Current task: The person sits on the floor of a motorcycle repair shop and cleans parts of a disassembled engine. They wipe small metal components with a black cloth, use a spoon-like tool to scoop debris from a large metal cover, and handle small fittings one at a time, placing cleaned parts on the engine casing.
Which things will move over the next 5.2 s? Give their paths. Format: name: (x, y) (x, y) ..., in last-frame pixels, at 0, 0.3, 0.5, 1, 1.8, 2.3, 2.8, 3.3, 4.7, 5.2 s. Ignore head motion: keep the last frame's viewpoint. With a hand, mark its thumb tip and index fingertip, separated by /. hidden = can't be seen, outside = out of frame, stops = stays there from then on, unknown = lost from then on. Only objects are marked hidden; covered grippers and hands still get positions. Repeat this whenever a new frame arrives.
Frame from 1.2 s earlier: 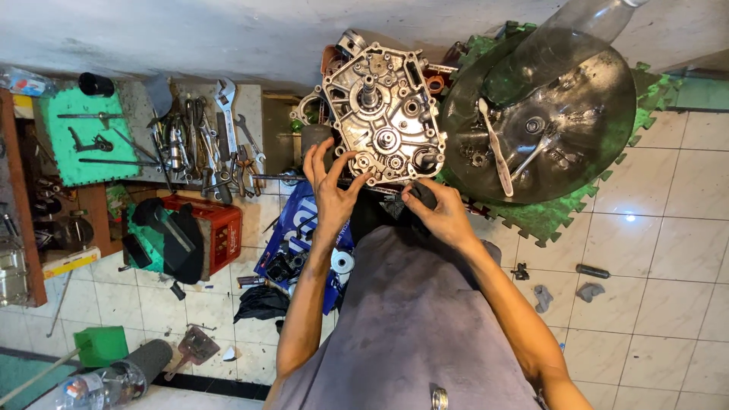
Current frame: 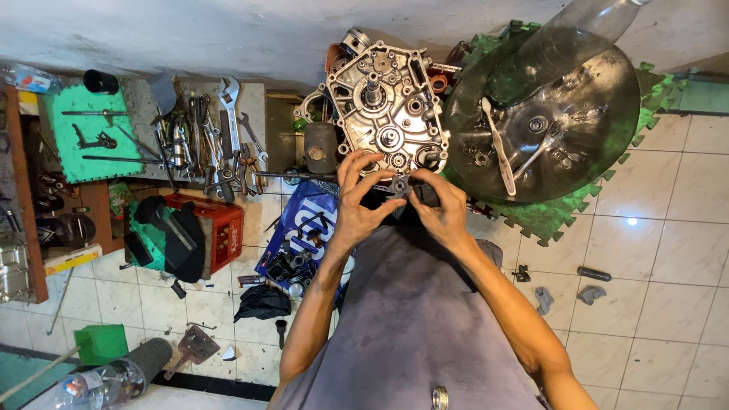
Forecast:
black cloth: (423, 198) (422, 201) (424, 200) (416, 202) (414, 203) (422, 207) (432, 207) (473, 199) (439, 187) (433, 212)
small star-shaped metal cam: (399, 188) (401, 191) (402, 192) (398, 189) (396, 193) (398, 198) (407, 197) (421, 198) hidden hidden
left hand: (402, 204)/(391, 175) (404, 205)/(404, 195) (398, 198)/(403, 196) (393, 197)/(393, 194) (390, 201)/(386, 194) (402, 214)/(388, 189) (407, 210)/(402, 187) (417, 210)/(418, 188) (439, 210)/(437, 196) (426, 223)/(427, 193)
right hand: (409, 190)/(415, 172) (407, 192)/(409, 179) (413, 188)/(410, 180) (406, 191)/(406, 190) (403, 193)/(402, 196) (411, 197)/(410, 200) (420, 198)/(420, 200) (487, 199)/(469, 180) (449, 198)/(449, 178) (434, 226)/(442, 207)

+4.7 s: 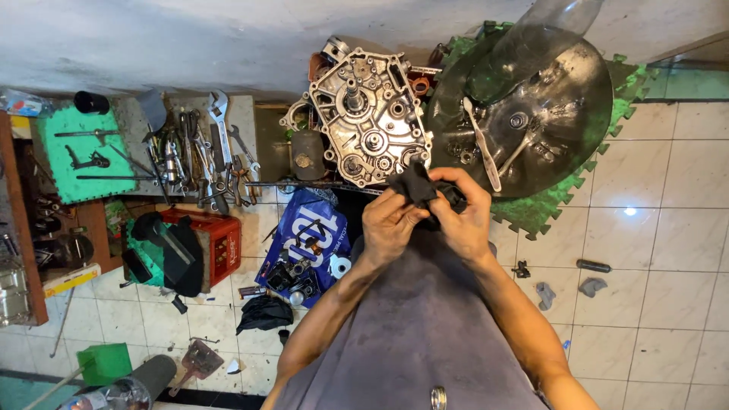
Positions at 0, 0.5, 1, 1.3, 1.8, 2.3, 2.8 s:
black cloth: (424, 188) (416, 212) (419, 217) (421, 211) (472, 229) (444, 217) (447, 213)
left hand: (425, 210)/(423, 197) (410, 223)/(410, 193) (404, 215)/(414, 192) (414, 220)/(405, 194) (386, 220)/(407, 195) (420, 225)/(424, 220) (421, 221)/(425, 213)
right hand: (433, 198)/(432, 179) (417, 226)/(424, 206) (425, 223)/(419, 210) (422, 220)/(424, 193) (467, 230)/(473, 224) (427, 228)/(432, 203) (425, 221)/(429, 204)

